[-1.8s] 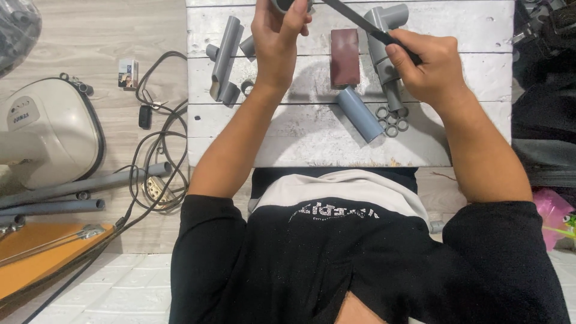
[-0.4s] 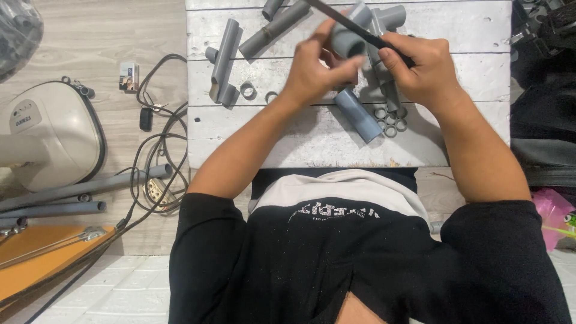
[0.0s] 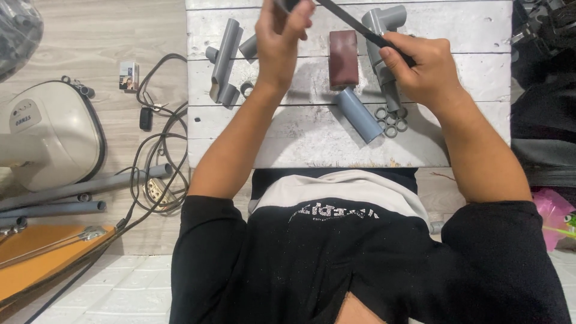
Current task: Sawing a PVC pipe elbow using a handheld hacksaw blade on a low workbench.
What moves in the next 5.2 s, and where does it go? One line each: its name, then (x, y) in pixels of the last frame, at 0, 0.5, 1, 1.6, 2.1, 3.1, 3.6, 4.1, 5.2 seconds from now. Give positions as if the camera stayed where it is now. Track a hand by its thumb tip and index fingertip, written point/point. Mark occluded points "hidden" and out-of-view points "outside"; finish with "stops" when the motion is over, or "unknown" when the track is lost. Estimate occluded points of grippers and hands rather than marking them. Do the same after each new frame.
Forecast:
gray PVC elbow fitting: (288, 4) (322, 16) (360, 43) (273, 4) (343, 27) (312, 11) (320, 14) (286, 6) (307, 10)
left hand: (307, 12)/outside (338, 39)/(328, 7) (367, 75)/(358, 18) (288, 5)/outside (354, 56)/(345, 13) (330, 32)/(322, 7) (342, 36)/(330, 8) (302, 13)/outside (326, 27)/(315, 1)

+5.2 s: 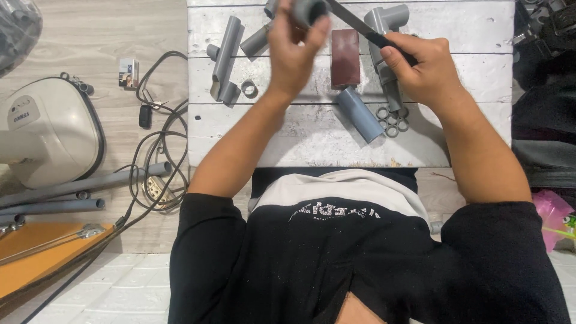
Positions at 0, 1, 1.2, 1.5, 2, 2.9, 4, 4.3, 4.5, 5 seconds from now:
gray PVC elbow fitting: (309, 9) (341, 27) (345, 30) (284, 3) (348, 33) (355, 39) (312, 10) (296, 4) (339, 25) (297, 1)
left hand: (328, 27)/outside (354, 54)/(345, 14) (356, 58)/(343, 16) (295, 6)/outside (360, 61)/(348, 20) (364, 67)/(354, 23) (328, 27)/outside (311, 16)/outside (352, 55)/(338, 8) (311, 11)/outside

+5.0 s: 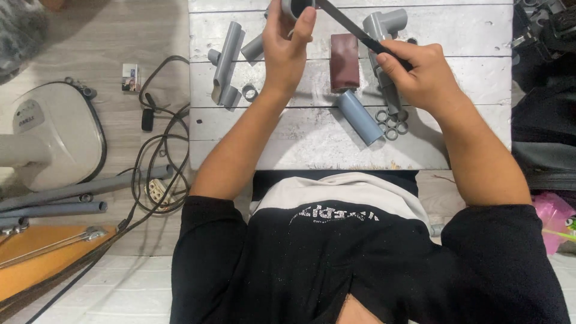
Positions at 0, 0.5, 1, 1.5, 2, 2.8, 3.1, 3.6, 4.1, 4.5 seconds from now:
gray PVC elbow fitting: (298, 6) (338, 26) (328, 21) (285, 7) (333, 24) (334, 25) (276, 4) (340, 28) (297, 7) (335, 25)
left hand: (311, 16)/outside (348, 52)/(333, 11) (343, 44)/(332, 7) (294, 9)/outside (343, 48)/(331, 8) (346, 50)/(335, 14) (281, 4)/outside (351, 55)/(339, 15) (307, 17)/outside (345, 48)/(335, 12)

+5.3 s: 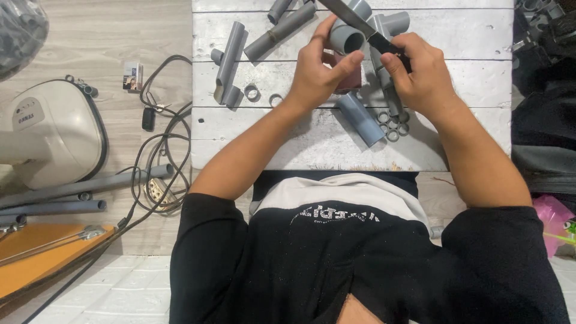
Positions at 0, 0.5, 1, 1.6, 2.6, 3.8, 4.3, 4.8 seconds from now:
gray PVC elbow fitting: (347, 31) (308, 7) (284, 4) (330, 16) (339, 15) (336, 19) (349, 32) (357, 41)
left hand: (359, 59)/(343, 14) (321, 20)/(320, 5) (292, 6)/outside (340, 37)/(327, 1) (348, 41)/(340, 7) (346, 43)/(334, 2) (355, 59)/(347, 18) (366, 70)/(356, 26)

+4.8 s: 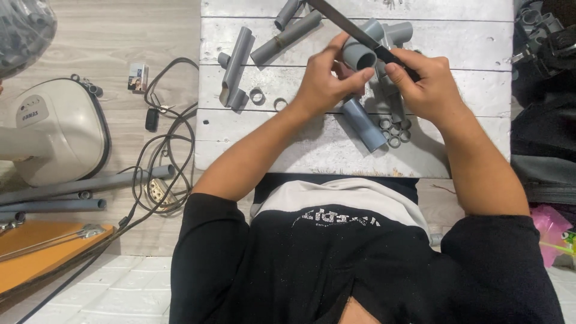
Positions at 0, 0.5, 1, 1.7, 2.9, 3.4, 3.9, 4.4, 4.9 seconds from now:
gray PVC elbow fitting: (361, 48) (324, 16) (353, 36) (353, 35) (363, 47) (305, 10) (363, 48) (340, 24) (322, 17)
left hand: (368, 76)/(360, 34) (336, 33)/(331, 7) (359, 62)/(349, 27) (357, 64)/(350, 24) (371, 74)/(364, 31) (315, 21)/(313, 4) (371, 77)/(362, 31) (351, 49)/(343, 13) (335, 38)/(324, 3)

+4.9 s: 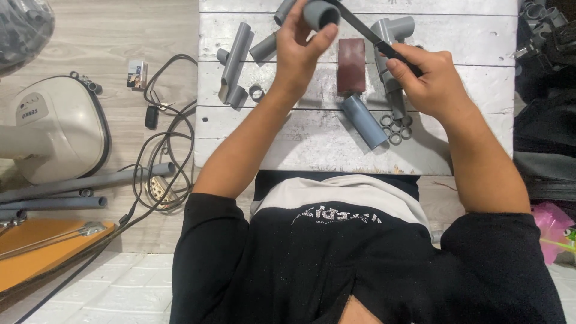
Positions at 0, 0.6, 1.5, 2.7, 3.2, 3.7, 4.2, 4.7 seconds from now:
gray PVC elbow fitting: (321, 13) (349, 29) (363, 41) (346, 21) (361, 36) (337, 18) (332, 18) (354, 26)
left hand: (335, 34)/outside (359, 61)/(343, 6) (368, 75)/(366, 19) (348, 51)/(348, 5) (365, 68)/(365, 20) (340, 47)/(343, 1) (330, 41)/outside (355, 60)/(351, 8)

